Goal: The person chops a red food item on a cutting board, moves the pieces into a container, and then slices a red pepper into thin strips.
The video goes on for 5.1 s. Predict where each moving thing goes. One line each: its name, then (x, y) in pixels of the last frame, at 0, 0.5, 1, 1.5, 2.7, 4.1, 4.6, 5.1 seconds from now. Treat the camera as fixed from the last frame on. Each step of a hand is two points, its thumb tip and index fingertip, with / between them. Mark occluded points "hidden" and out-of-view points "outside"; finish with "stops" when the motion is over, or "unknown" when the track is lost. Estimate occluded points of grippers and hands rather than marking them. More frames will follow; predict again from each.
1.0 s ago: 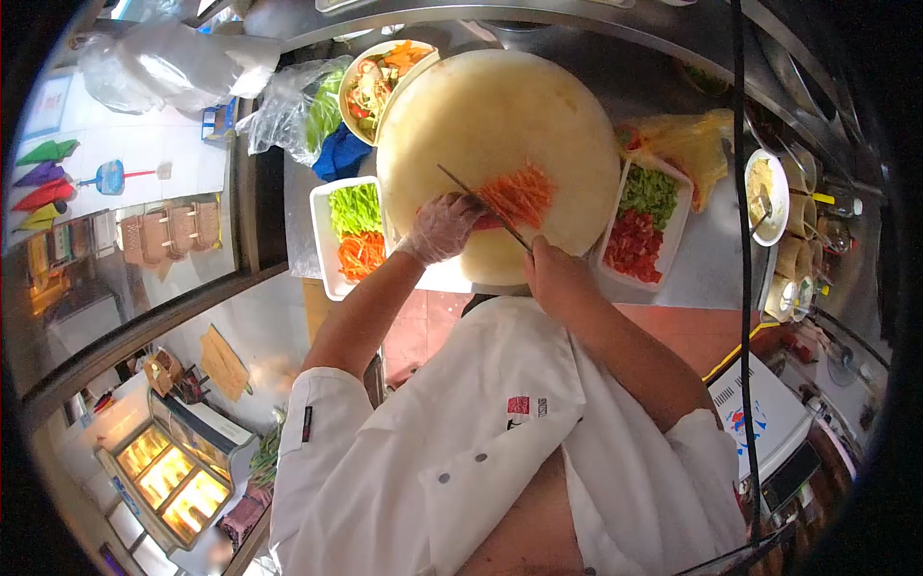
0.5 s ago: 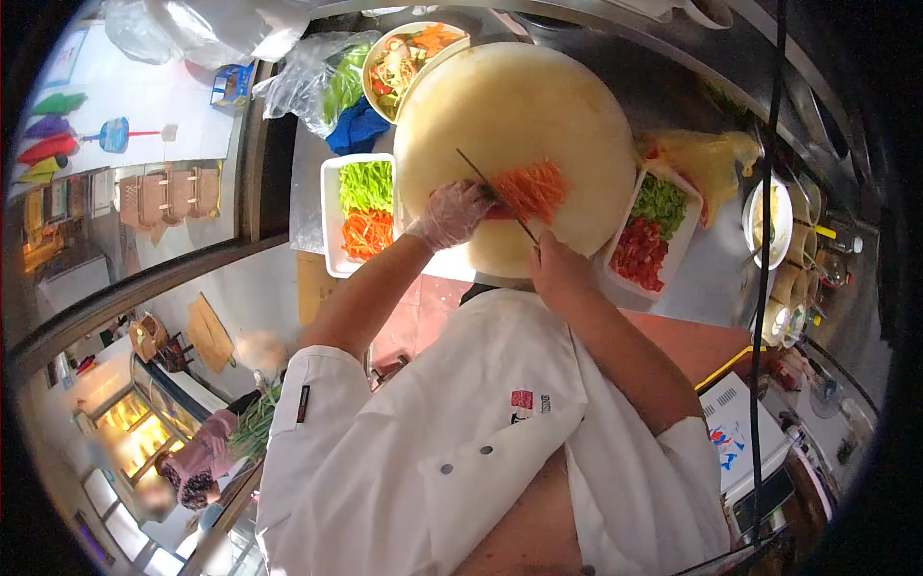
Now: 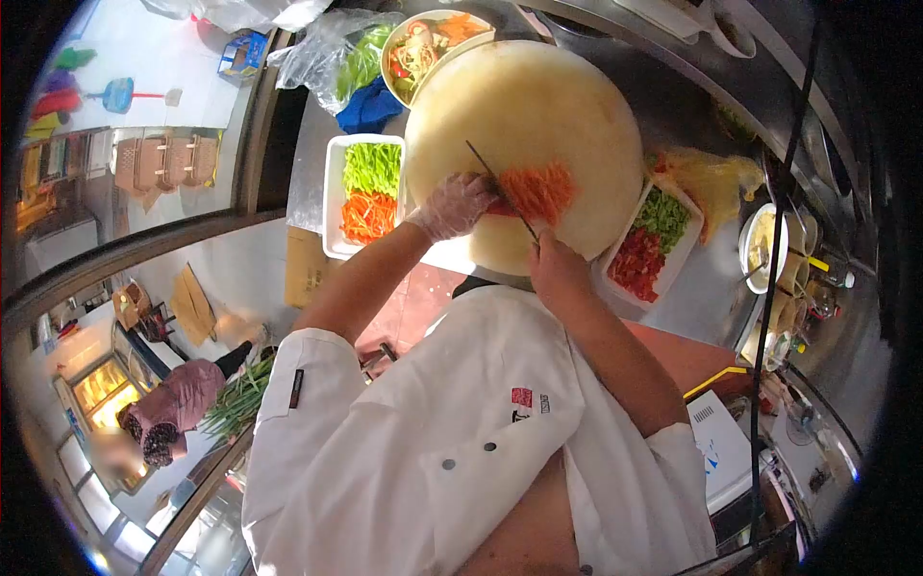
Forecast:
steel cleaver: (503, 193) (495, 186) (490, 190) (488, 192) (475, 194) (463, 200) (459, 200) (494, 211)
left hand: (484, 205)/(495, 194) (483, 209)/(496, 195) (478, 212)/(488, 199) (472, 212)/(484, 199) (462, 212)/(473, 201) (456, 213)/(466, 203) (453, 211)/(462, 204) (457, 215)/(470, 201)
right hand: (532, 247)/(545, 248) (527, 244)/(538, 238) (524, 244)/(535, 242) (520, 246)/(532, 244) (511, 248)/(524, 242) (504, 252)/(516, 251) (498, 250)/(512, 248) (525, 259)/(536, 258)

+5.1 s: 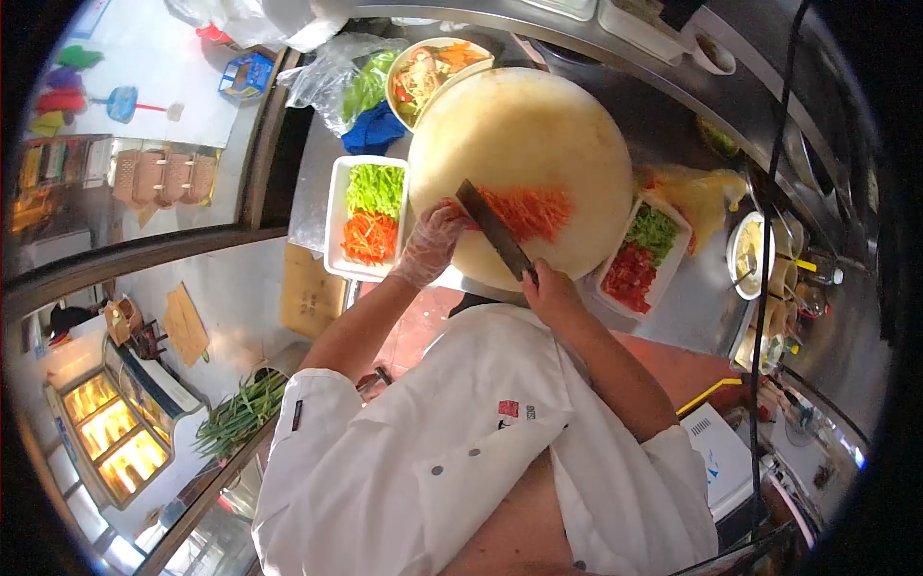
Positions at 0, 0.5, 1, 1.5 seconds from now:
left hand: (459, 232)/(471, 219) (479, 232)/(495, 220) stops

